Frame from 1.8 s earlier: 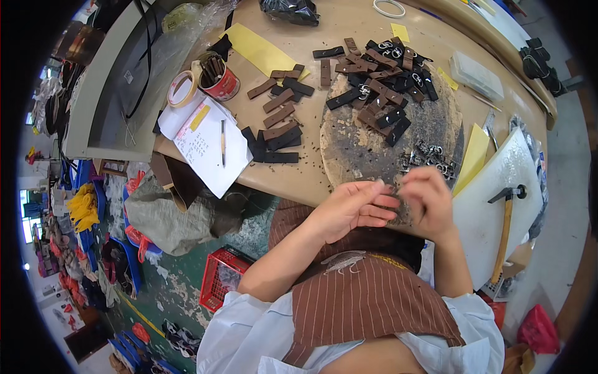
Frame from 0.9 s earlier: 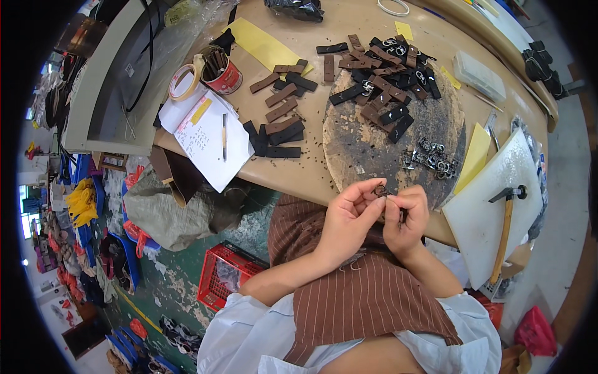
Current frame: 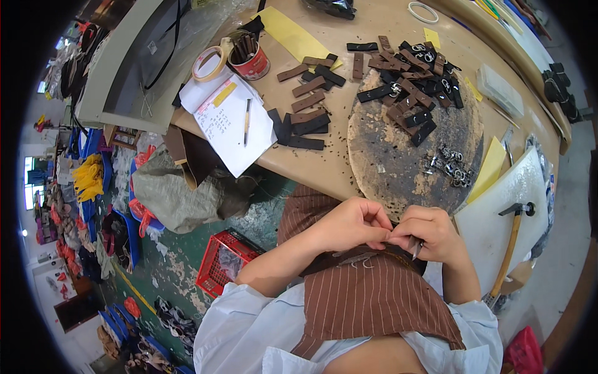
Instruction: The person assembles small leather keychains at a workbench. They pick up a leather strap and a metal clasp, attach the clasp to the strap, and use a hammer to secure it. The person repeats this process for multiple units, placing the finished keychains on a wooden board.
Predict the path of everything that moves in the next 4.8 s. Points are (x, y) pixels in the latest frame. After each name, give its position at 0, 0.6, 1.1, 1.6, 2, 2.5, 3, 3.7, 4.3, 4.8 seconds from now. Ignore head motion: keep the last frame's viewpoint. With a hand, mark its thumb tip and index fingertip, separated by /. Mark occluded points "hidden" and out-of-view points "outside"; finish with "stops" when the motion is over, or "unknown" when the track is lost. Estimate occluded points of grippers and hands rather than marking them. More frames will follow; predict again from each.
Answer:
thread snips: (417, 248) (432, 182) (434, 202) (439, 207) (433, 198) (436, 199) (425, 189) (435, 190) (450, 202) (440, 189)
black leather strap: (306, 143) (317, 142) (378, 173) (398, 186) (398, 186) (403, 197) (393, 178) (401, 190) (407, 207) (406, 192)
metal clasp: (390, 235) (405, 192) (400, 205) (404, 204) (398, 196) (401, 204) (393, 180) (403, 191) (406, 209) (404, 194)
left hand: (389, 235)/(389, 233) (308, 149)/(313, 140) (374, 168)/(376, 162) (387, 186)/(393, 175) (389, 199)/(392, 180) (396, 213)/(406, 193) (389, 181)/(389, 169) (396, 197)/(395, 190) (396, 218)/(394, 207) (394, 198)/(392, 188)
right hand: (396, 241)/(398, 235) (415, 184)/(411, 176) (403, 211)/(409, 203) (408, 207)/(412, 198) (404, 203)/(407, 193) (404, 209)/(413, 190) (402, 193)/(401, 179) (410, 196)/(409, 187) (413, 213)/(423, 199) (414, 197)/(413, 187)

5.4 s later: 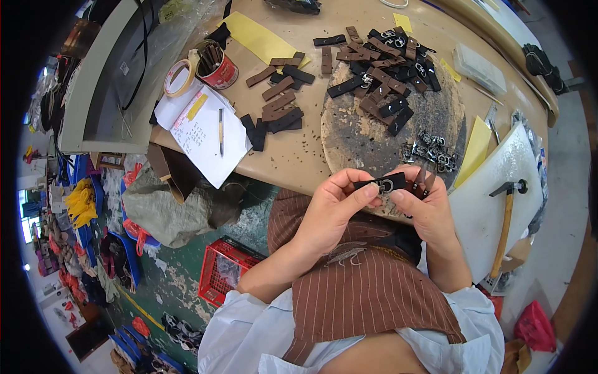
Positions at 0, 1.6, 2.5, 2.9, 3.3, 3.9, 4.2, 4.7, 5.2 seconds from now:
thread snips: (421, 185) (418, 201) (423, 213) (428, 200) (421, 192) (422, 186) (428, 186) (419, 199) (381, 197)
black leather strap: (380, 183) (376, 197) (383, 207) (373, 194) (378, 195) (385, 197) (382, 190) (374, 178) (380, 179)
metal clasp: (384, 186) (378, 197) (386, 211) hidden hidden hidden hidden hidden hidden
left hand: (370, 188)/(372, 180) (386, 209)/(384, 188) (376, 208)/(382, 199) (371, 202)/(375, 179) (376, 205)/(379, 183) (380, 211)/(387, 188) (366, 196)/(378, 180) (357, 189)/(366, 169) (360, 191)/(369, 170)
right hand: (393, 194)/(391, 177) (396, 199)/(396, 201) (394, 212)/(393, 203) (402, 203)/(400, 180) (393, 194)/(390, 190) (400, 191)/(399, 192) (414, 179)/(403, 181) (411, 203)/(403, 203) (376, 206)/(384, 200)

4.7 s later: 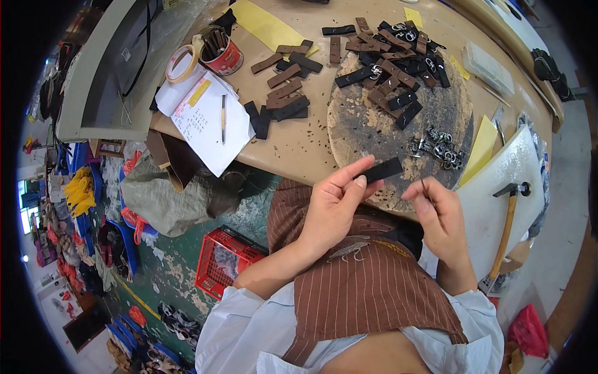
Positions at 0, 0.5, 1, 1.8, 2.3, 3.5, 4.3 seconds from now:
thread snips: (427, 195) (387, 191) (390, 190) (393, 189) (401, 190) (390, 189) (390, 193)
left hand: (364, 182)/(373, 161) (367, 184)/(376, 163) (367, 181)/(379, 163) (370, 179)/(375, 160) (371, 179)/(382, 163) (365, 172)/(378, 147) (372, 183)/(384, 155)
right hand: (419, 199)/(410, 198) (382, 200)/(391, 194) (404, 193)/(404, 198) (390, 198)/(400, 192) (412, 188)/(410, 212) (383, 199)/(392, 186) (389, 200)/(389, 201)

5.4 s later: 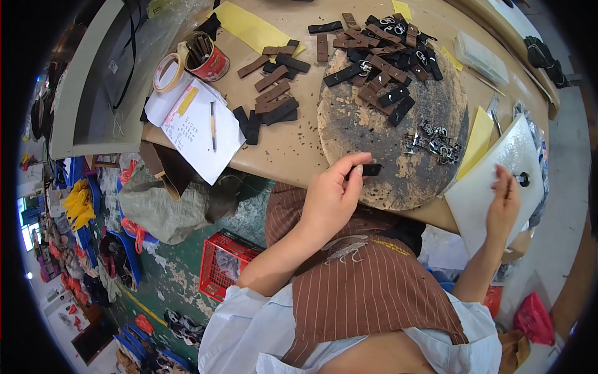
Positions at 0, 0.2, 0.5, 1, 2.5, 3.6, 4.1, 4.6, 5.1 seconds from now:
thread snips: hidden hidden hidden hidden (423, 178) (466, 157) (424, 194) (407, 191) (414, 207)
black leather strap: (365, 170) (357, 164) (348, 165) (348, 165) (386, 175) (381, 78) stops
metal clasp: hidden hidden hidden hidden (385, 177) (385, 74) stops
wooden-handled hammer: (521, 180) (510, 202) (523, 198) (396, 185) (500, 177) stops
metal clasp: hidden hidden hidden hidden hidden (441, 151) (394, 180) (376, 171) (387, 206)
left hand: (359, 171)/(366, 157) (355, 170)/(361, 150) (318, 163)/(321, 141) (321, 174)/(330, 152) (373, 176)/(374, 166) (404, 186)/(407, 173) (383, 178)/(386, 173) (375, 176)/(376, 169) (378, 213)/(378, 157)
right hand: (498, 178)/(496, 172) (510, 195)/(517, 190) (520, 195)/(521, 187) (407, 193)/(401, 177) (405, 175)/(405, 176) (442, 155)/(444, 148) (397, 194)/(403, 174) (390, 175)/(391, 171) (390, 218)/(386, 198)

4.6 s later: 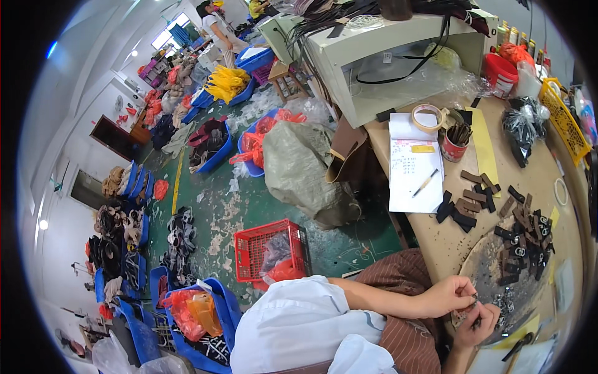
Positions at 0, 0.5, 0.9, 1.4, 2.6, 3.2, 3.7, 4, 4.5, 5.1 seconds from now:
thread snips: (477, 323) (476, 332) (457, 346) (496, 331) (495, 330) (489, 325) (495, 316) (492, 314) (489, 316) (494, 323)
metal clasp: (475, 298) (465, 320) (452, 324) (484, 320) (484, 315) (479, 313) (476, 311) (477, 306) stops
black leather strap: (464, 219) (464, 219) (464, 219) (464, 219) (487, 307) (483, 309) (484, 310) (478, 304) stops
left hand: (473, 300)/(475, 297) (460, 319)/(484, 291) (450, 323)/(466, 306) (474, 263)/(481, 256) (480, 306)/(490, 299) (472, 315)/(483, 309) (474, 304)/(487, 285) (471, 309)/(477, 300) stops
right hand: (478, 307)/(481, 305) (460, 328)/(471, 314) (452, 330)/(458, 324) (484, 324)/(492, 318) (479, 320)/(489, 317) (476, 317)/(486, 312) (484, 313)/(485, 304) (482, 311)/(484, 306) stops

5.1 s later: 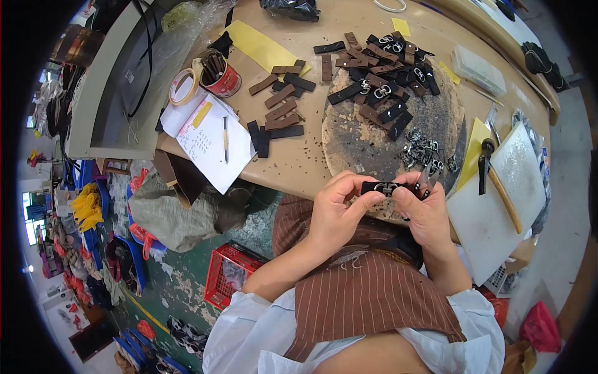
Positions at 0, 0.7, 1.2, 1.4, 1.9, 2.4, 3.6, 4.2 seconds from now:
thread snips: (423, 187) (424, 191) (435, 212) (434, 226) (436, 241) (386, 198) (402, 198) (398, 185)
black leather strap: (383, 188) (385, 196) (402, 218) (403, 229) (385, 215) (380, 176) (380, 172) (382, 176)
left hand: (378, 197)/(375, 185) (380, 206)/(381, 198) (383, 227)/(395, 213) (376, 231)/(391, 225) (371, 207)/(388, 201) (360, 184)/(368, 161) (364, 185)/(371, 163) (365, 190)/(371, 169)
right hand: (397, 189)/(394, 186) (397, 199)/(397, 190) (400, 223)/(408, 204) (397, 235)/(405, 213) (418, 225)/(407, 217) (382, 206)/(388, 194) (397, 203)/(401, 207) (396, 195)/(404, 198)

